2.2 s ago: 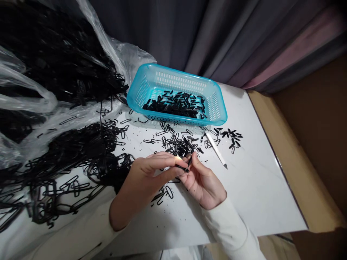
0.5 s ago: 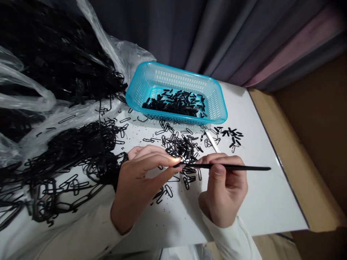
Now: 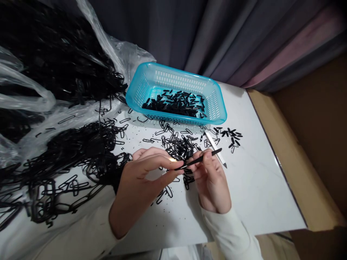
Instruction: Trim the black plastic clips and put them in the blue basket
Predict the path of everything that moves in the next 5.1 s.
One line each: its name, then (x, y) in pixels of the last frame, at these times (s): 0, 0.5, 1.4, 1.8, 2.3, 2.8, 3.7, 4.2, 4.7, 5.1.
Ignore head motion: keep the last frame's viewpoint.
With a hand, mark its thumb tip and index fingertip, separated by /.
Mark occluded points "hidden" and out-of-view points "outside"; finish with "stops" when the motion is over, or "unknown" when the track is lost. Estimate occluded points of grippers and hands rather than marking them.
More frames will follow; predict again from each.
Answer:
black tweezers: (202, 158) (191, 161) (230, 167) (232, 183) (232, 194) (224, 213) (232, 206) (233, 194) (232, 189) (226, 171)
black plastic clip: (177, 169) (177, 171) (177, 161) (177, 162) (177, 163) (178, 164) (179, 164) stops
left hand: (180, 169)/(181, 170) (183, 171)/(181, 175) (179, 165)/(180, 162) (180, 166)/(180, 162) (180, 167)/(179, 163) (181, 167)/(179, 166) (180, 167)/(180, 162) (180, 166)/(180, 162) (180, 168)/(180, 163) (181, 170)/(184, 166)
right hand: (206, 150)/(202, 157) (198, 151)/(194, 156) (236, 166)/(228, 164) (223, 183)/(222, 176) (217, 189)/(220, 182) (211, 203)/(205, 193) (212, 196)/(217, 188) (218, 190)/(220, 182) (217, 185)/(219, 179) (224, 169)/(219, 169)

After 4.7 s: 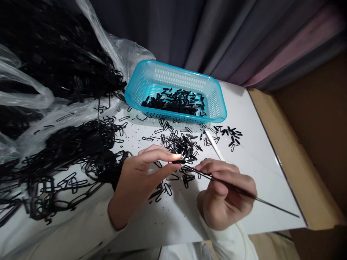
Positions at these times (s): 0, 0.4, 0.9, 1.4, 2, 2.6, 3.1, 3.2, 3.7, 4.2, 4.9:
black tweezers: (231, 186) (225, 168) (208, 158) (216, 161) (215, 162) (210, 159) (207, 158) (206, 158) (201, 160) (227, 164) (203, 163)
black plastic clip: (177, 162) (179, 164) (180, 168) (178, 164) (178, 166) (178, 167) (179, 168) (179, 168) (180, 169) (179, 161) (181, 163)
left hand: (178, 165)/(178, 161) (180, 167)/(182, 164) (182, 170)/(185, 166) (180, 167)/(182, 164) (178, 166)/(181, 165) (179, 166)/(180, 167) (179, 167)/(179, 169) (179, 167)/(179, 169) (180, 168)/(181, 171) (178, 164)/(178, 163) (165, 147)/(167, 153)
right hand: (215, 182)/(217, 177) (223, 167)/(218, 167) (211, 154)/(206, 163) (222, 156)/(214, 162) (220, 159)/(212, 163) (216, 152)/(208, 160) (213, 151)/(206, 159) (211, 150)/(204, 158) (205, 151)/(200, 160) (231, 157)/(225, 164) (185, 162)/(186, 169)

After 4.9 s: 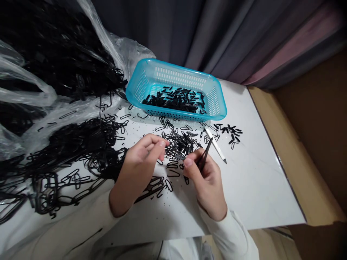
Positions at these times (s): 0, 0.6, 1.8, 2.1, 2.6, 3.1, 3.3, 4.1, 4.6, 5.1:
black tweezers: (203, 159) (203, 161) (205, 154) (208, 145) (218, 113) (201, 135) (201, 136) (201, 143) (186, 155) (189, 154)
left hand: (165, 143)/(168, 149) (176, 149)/(174, 166) (171, 145)/(158, 176) (159, 137)/(146, 178) (157, 133)/(165, 158) (148, 126)/(169, 152) (163, 134)/(171, 129) (146, 122)/(182, 130) (145, 121)/(176, 128) (162, 142)/(179, 149)
right hand: (186, 158)/(187, 164) (184, 160)/(185, 167) (191, 150)/(191, 159) (192, 143)/(192, 151) (206, 113)/(203, 113) (197, 137)/(195, 136) (190, 138)/(190, 138) (203, 125)/(201, 130) (188, 136)/(187, 142) (186, 138)/(187, 137)

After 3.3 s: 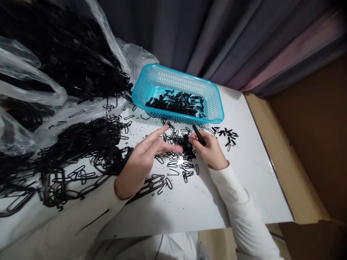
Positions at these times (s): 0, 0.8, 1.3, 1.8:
black tweezers: (200, 138) (200, 144) (186, 154) (189, 154)
left hand: (167, 135)/(173, 131) (152, 124)/(184, 132) (151, 123)/(178, 130) (167, 142)/(181, 148)
right hand: (190, 139)/(190, 140) (203, 128)/(200, 132) (189, 138)/(188, 143) (186, 139)/(188, 139)

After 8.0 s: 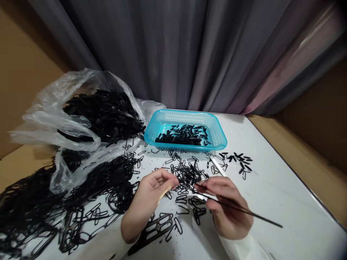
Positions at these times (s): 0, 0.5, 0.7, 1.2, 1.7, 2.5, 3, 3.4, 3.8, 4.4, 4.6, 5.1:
black tweezers: (230, 205) (229, 208) (229, 208) (220, 220) (206, 230) (210, 230) (204, 229) (212, 233) (213, 234) (212, 233) (207, 233) (200, 230)
black plastic clip: hidden hidden hidden hidden hidden (186, 191) (184, 190) (180, 185) (184, 190) (187, 191) stops
left hand: (178, 180)/(175, 183) (182, 185)/(177, 190) (183, 186)/(177, 190) (181, 187)/(180, 191) (177, 182)/(175, 188) (182, 190)/(176, 199) (180, 188)/(179, 190) (177, 187)/(176, 187) (181, 192)/(180, 196) (183, 193)/(183, 199) (183, 194)/(183, 199) (184, 194)/(183, 202)
right hand: (209, 205)/(211, 189) (207, 207)/(208, 190) (207, 208)/(208, 189) (197, 208)/(195, 195) (198, 213)/(194, 214) (199, 223)/(195, 210) (193, 222)/(190, 215) (201, 229)/(197, 216) (202, 225)/(199, 214) (204, 221)/(197, 216) (200, 220)/(193, 217) (198, 213)/(193, 224)

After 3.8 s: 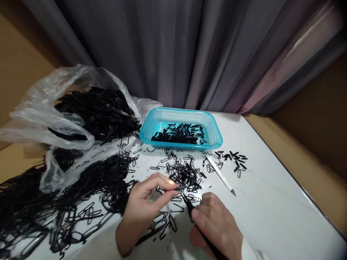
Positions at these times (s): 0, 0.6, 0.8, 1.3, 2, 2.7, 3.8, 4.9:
black tweezers: (204, 231) (204, 230) (199, 231) (192, 228) (209, 232) (210, 234) (220, 187) (215, 182)
left hand: (175, 190)/(173, 194) (177, 192)/(177, 197) (177, 192)/(177, 198) stops
right hand: (194, 223)/(190, 212) (196, 219)/(189, 214) (193, 218)/(185, 215) (191, 211)/(185, 222) (197, 226)/(195, 216) (199, 230)/(195, 216) (212, 185)/(205, 189) (212, 180)/(204, 186)

